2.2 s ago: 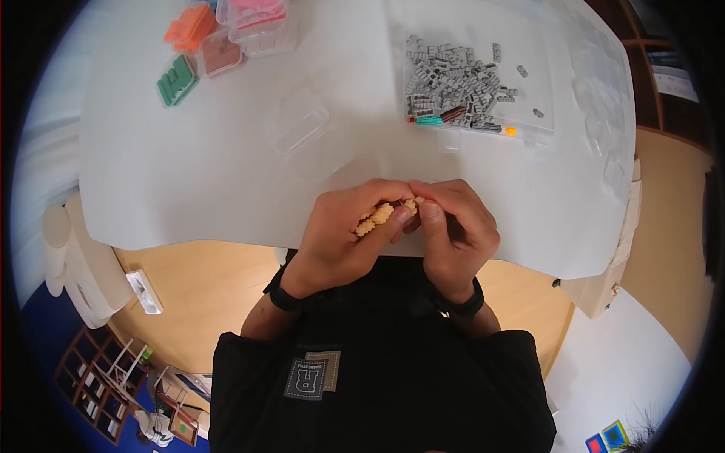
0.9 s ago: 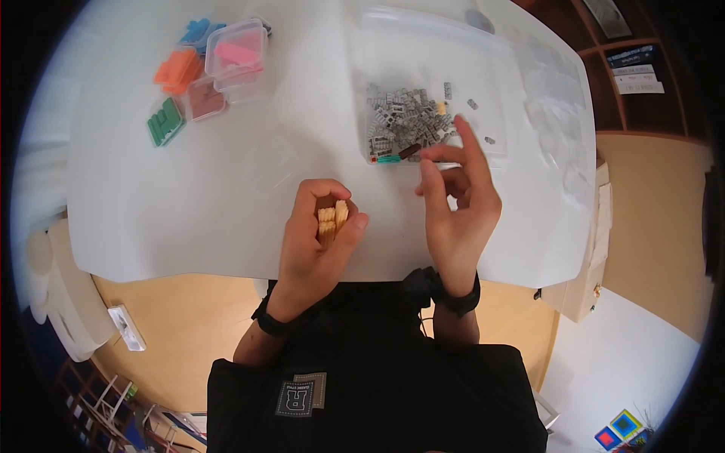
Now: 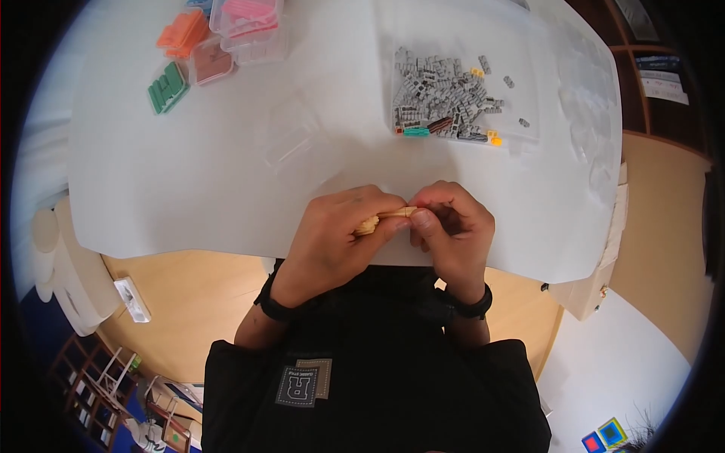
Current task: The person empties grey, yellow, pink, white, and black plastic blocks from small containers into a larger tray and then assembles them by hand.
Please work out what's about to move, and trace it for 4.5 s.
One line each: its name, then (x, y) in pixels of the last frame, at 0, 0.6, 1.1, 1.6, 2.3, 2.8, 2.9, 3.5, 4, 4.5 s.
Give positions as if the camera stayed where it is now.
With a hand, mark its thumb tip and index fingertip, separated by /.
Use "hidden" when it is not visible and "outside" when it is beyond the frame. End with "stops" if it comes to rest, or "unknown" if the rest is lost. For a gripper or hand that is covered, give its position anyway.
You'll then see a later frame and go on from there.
bunch of pale yellow plastic blocks: (377, 220) (374, 222) (371, 223) (370, 227) (355, 227) (359, 228) (360, 229) (367, 235) stops
left hand: (400, 222)/(401, 208) (400, 226)/(399, 214) (399, 227)/(398, 212) (395, 228)/(407, 212) (391, 226)/(391, 219) (397, 237)/(394, 234) (398, 239)/(396, 236) (397, 231)/(394, 220) (396, 233)/(387, 223) (398, 238)/(391, 227)
right hand: (412, 213)/(415, 204) (412, 210)/(415, 211) (440, 189)/(418, 196) (433, 185)/(409, 196) (403, 214)/(400, 225) (405, 218)/(403, 227) (405, 217)/(403, 226) (427, 224)/(410, 231) (421, 226)/(410, 234) (413, 218)/(407, 224)

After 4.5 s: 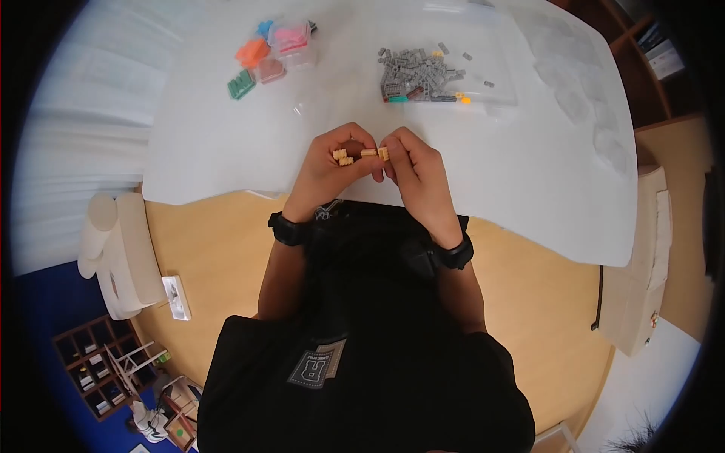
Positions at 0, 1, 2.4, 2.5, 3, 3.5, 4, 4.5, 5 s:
bunch of pale yellow plastic blocks: (355, 155) (356, 154) (339, 152) (339, 152) (347, 148) (371, 127) (361, 130) stops
left hand: (379, 161)/(373, 152) (380, 159)/(383, 148) (368, 142)/(366, 159) (369, 141)/(367, 157) (374, 135)/(376, 153) (393, 118)/(389, 138) (382, 119)/(383, 144) (382, 118)/(376, 149) (382, 117)/(370, 150)
right hand: (390, 145)/(389, 156) (391, 138)/(392, 148) (377, 146)/(388, 145) (376, 145)/(388, 145) (396, 135)/(392, 144) (403, 115)/(399, 129) (400, 114)/(393, 130) (413, 108)/(404, 124) (423, 19)/(416, 28)

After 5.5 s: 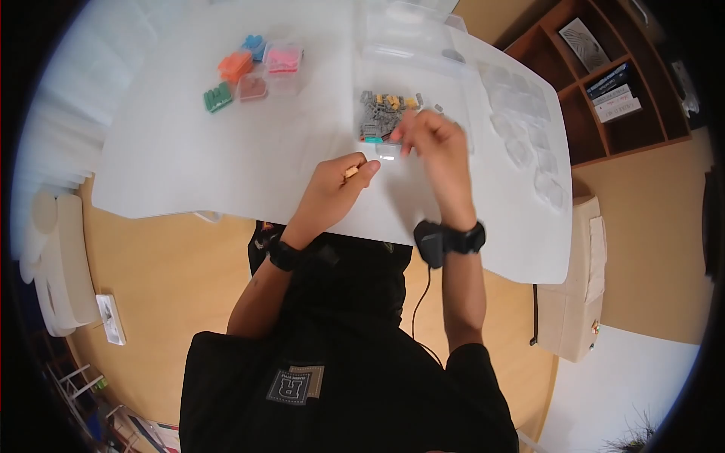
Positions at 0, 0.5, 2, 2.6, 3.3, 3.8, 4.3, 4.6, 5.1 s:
bunch of pale yellow plastic blocks: (351, 172) (363, 178) (374, 178) (374, 178) (371, 175) (372, 177) (376, 177) (380, 178) hidden
left hand: (372, 165)/(360, 184) (380, 181)/(378, 173) (374, 182)/(373, 191) (371, 180)/(370, 189) (373, 181)/(367, 193) (366, 173)/(365, 186) (371, 172)/(367, 189) (374, 174)/(366, 191) (388, 177)/(361, 180)
right hand: (404, 123)/(403, 130) (375, 176)/(380, 176) (382, 171)/(385, 179) (383, 169)/(379, 187) (386, 168)/(378, 187) (385, 167)/(376, 184) (389, 166)/(377, 191) (393, 163)/(380, 185) (394, 159)/(377, 174)

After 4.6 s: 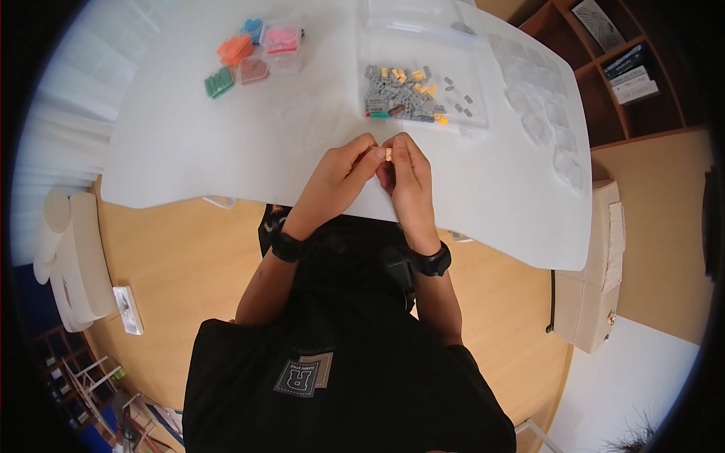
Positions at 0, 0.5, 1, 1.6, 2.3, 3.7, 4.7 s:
bunch of pale yellow plastic blocks: (386, 154) hidden hidden hidden hidden (353, 253) (374, 151)
left hand: (379, 150)/(372, 168) (394, 153)/(364, 156) (325, 217)/(313, 224) (245, 222)/(245, 227) (256, 221)/(255, 217) (361, 275)/(360, 268) (390, 138)/(392, 146)
right hand: (400, 138)/(387, 161) (401, 133)/(382, 149) (454, 46)/(433, 40) (439, 254)/(429, 263) (424, 220)/(419, 223) (425, 262)/(424, 263) (384, 149)/(389, 142)

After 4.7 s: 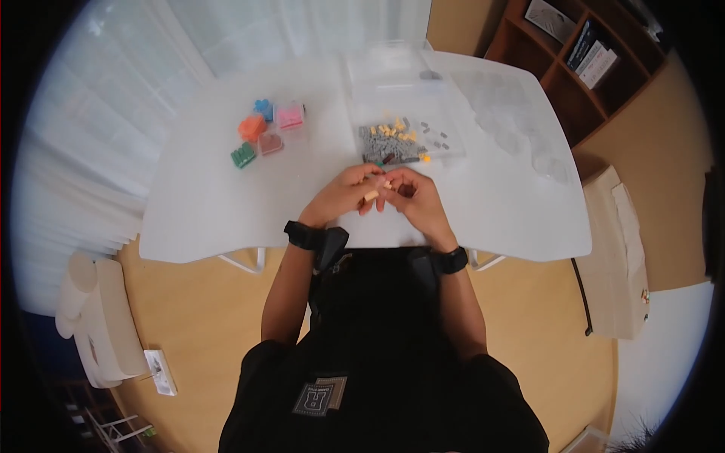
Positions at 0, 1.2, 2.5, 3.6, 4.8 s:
bunch of pale yellow plastic blocks: (375, 193) (376, 121) (379, 122) (377, 121) (366, 120)
left hand: (384, 179)/(388, 186) (379, 119)/(381, 127) (376, 118)/(384, 127) (377, 121)/(385, 125) (373, 119)/(379, 127)
right hand: (382, 190)/(385, 183) (383, 117)/(384, 131) (383, 118)/(383, 121) (382, 119)/(370, 117) (379, 129)/(380, 118)

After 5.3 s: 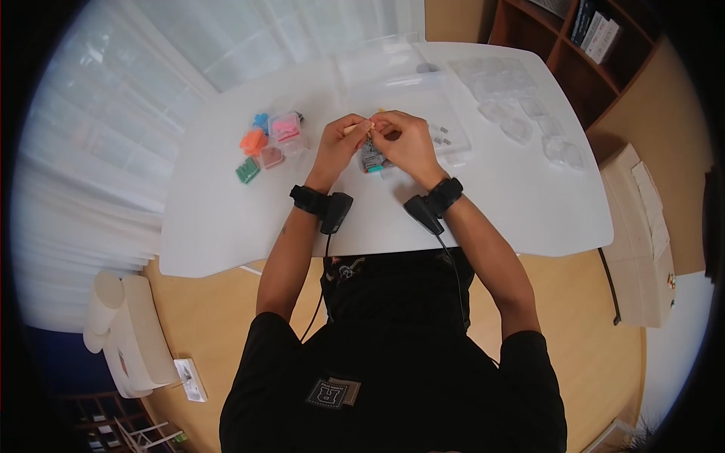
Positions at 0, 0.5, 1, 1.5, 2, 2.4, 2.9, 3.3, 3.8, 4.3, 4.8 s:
bunch of pale yellow plastic blocks: (356, 128) (358, 131) (352, 128) (368, 124) (375, 125) (376, 129) (377, 132) (376, 137) (375, 131) (374, 134) (362, 126)
left hand: (368, 121)/(375, 130) (372, 126)/(377, 130) (369, 122)/(372, 119) (363, 119)/(376, 114) (370, 123)/(377, 128) (372, 125)/(377, 133) (375, 127)/(378, 137) (374, 129)/(379, 141) (376, 131)/(381, 138) (374, 135)/(376, 146) (361, 124)/(371, 132)
right hand: (373, 130)/(374, 123) (376, 132)/(377, 126) (393, 124)/(383, 113) (381, 126)/(377, 118) (378, 124)/(381, 127) (383, 120)/(386, 142) (381, 122)/(388, 144) (379, 129)/(385, 147) (381, 125)/(385, 144) (380, 130)/(385, 148) (393, 119)/(393, 112)

